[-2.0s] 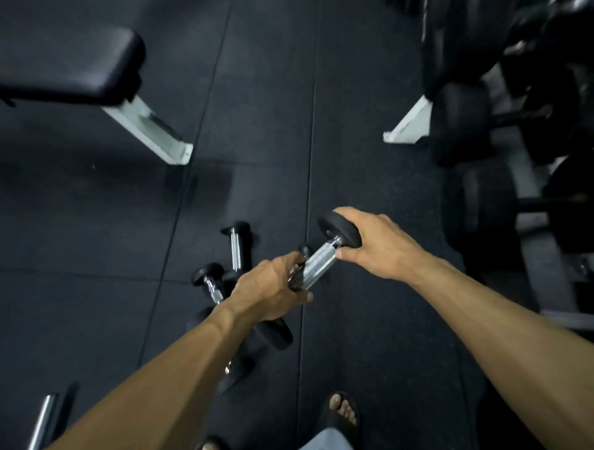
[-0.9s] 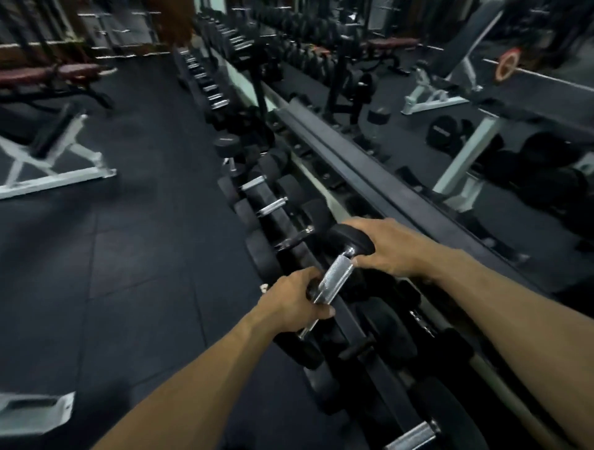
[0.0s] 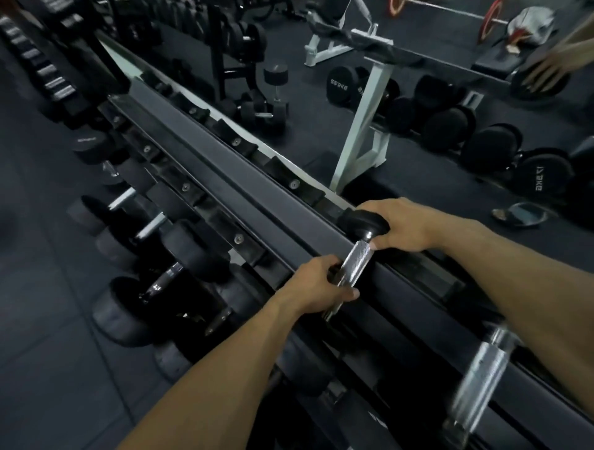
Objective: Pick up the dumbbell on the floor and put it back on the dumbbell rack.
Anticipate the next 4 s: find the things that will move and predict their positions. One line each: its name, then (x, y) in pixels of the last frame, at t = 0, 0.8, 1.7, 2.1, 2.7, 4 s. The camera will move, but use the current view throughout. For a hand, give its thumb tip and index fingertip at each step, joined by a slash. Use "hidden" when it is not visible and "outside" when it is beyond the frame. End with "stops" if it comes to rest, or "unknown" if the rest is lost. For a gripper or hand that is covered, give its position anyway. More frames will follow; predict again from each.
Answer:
black dumbbell with straight chrome handle: (354, 265) (346, 282) stops
left hand: (358, 290)/(346, 269) (201, 327)/(185, 304) outside outside outside outside
right hand: (372, 248)/(354, 224) (207, 288)/(196, 240) outside outside outside outside

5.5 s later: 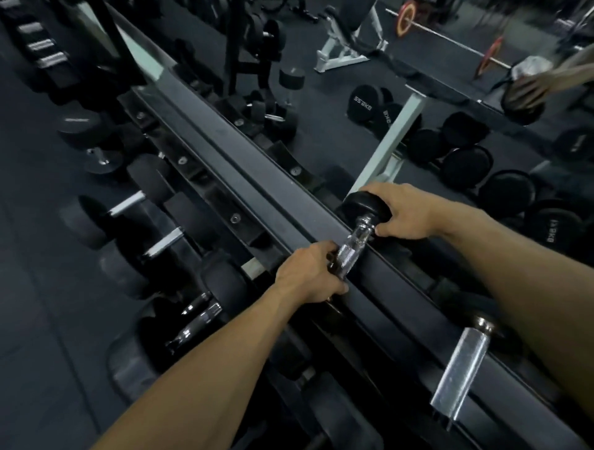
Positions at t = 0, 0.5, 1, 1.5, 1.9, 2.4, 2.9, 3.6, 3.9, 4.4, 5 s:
left hand: (347, 285)/(341, 251) (349, 282)/(343, 260) (325, 271)/(317, 258) (239, 434)/(218, 376) outside unknown
right hand: (378, 231)/(356, 197) (378, 232)/(361, 204) (359, 229)/(357, 180) (269, 369)/(244, 285) outside unknown

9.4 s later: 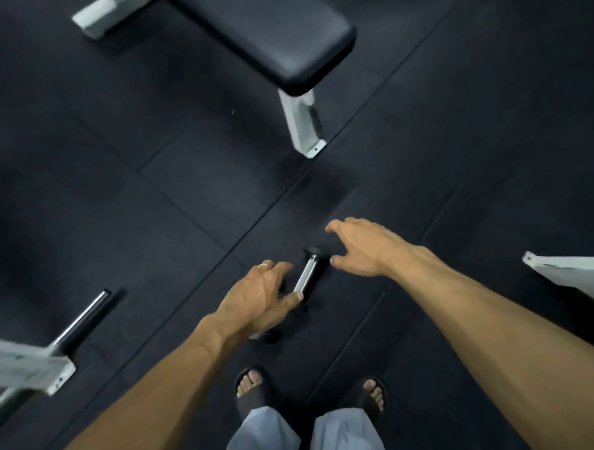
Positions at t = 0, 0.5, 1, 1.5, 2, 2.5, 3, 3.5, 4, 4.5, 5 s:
small black dumbbell with contoured chrome handle: (263, 328) (263, 328) (265, 303) (235, 266) (173, 88) hidden hidden hidden hidden outside outside
left hand: (301, 290)/(292, 262) (266, 320)/(259, 309) (270, 321)/(263, 304) (243, 291)/(237, 267) (212, 180)/(203, 132) unknown
right hand: (331, 256)/(326, 223) (271, 290)/(271, 267) (267, 290)/(258, 273) (241, 249)/(230, 228) (227, 54)/outside unknown

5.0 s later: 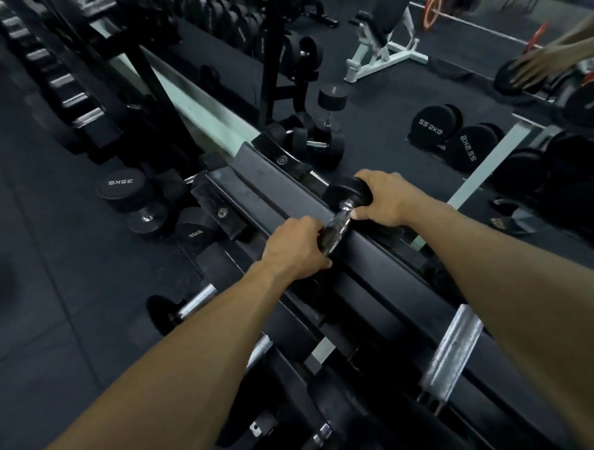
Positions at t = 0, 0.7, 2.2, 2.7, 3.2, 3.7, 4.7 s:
left hand: (328, 262)/(323, 242) (162, 415)/(150, 360) outside outside outside outside unknown
right hand: (350, 214)/(350, 185) (215, 351)/(216, 265) outside outside outside outside unknown

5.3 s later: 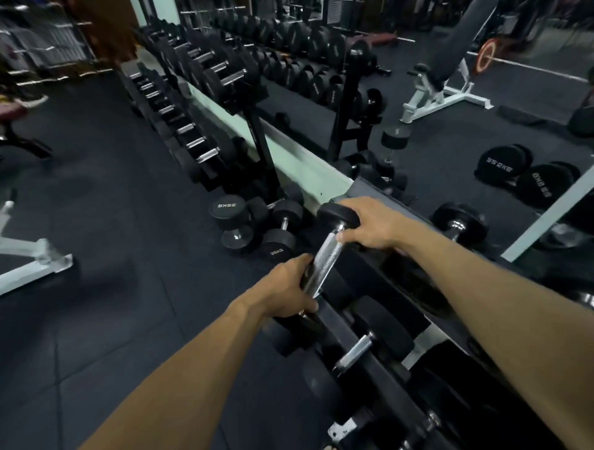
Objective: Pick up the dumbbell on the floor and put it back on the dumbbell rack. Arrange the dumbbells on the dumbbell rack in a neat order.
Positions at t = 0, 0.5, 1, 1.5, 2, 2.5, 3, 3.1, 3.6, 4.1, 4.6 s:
larger black dumbbell with straight chrome handle: hidden hidden hidden hidden hidden (562, 337) (562, 337) (562, 337) (562, 337) (582, 339) (578, 342)
small black dumbbell with contoured chrome handle: (447, 239) (447, 239) (447, 239) (447, 239) (447, 239) (447, 239) (448, 249) (447, 251) (452, 250) (459, 254) (459, 254)
small black dumbbell with straight chrome handle: (322, 264) (370, 192) (370, 198) (364, 198) stops
left hand: (317, 306)/(313, 272) (364, 218)/(363, 193) (365, 215)/(362, 201) (362, 230)/(338, 196) (361, 227)/(336, 197) (445, 272)/(399, 237) (454, 295)/(415, 249) (453, 295)/(415, 247) (454, 295)/(411, 244) outside/(515, 318) outside/(522, 341)
right hand: (336, 238)/(330, 227) (381, 173)/(374, 157) (379, 183)/(380, 177) (387, 179)/(386, 177) (396, 187)/(400, 173) (477, 222)/(494, 202) (470, 225)/(470, 214) (474, 228)/(473, 217) (478, 236)/(485, 216) outside outside

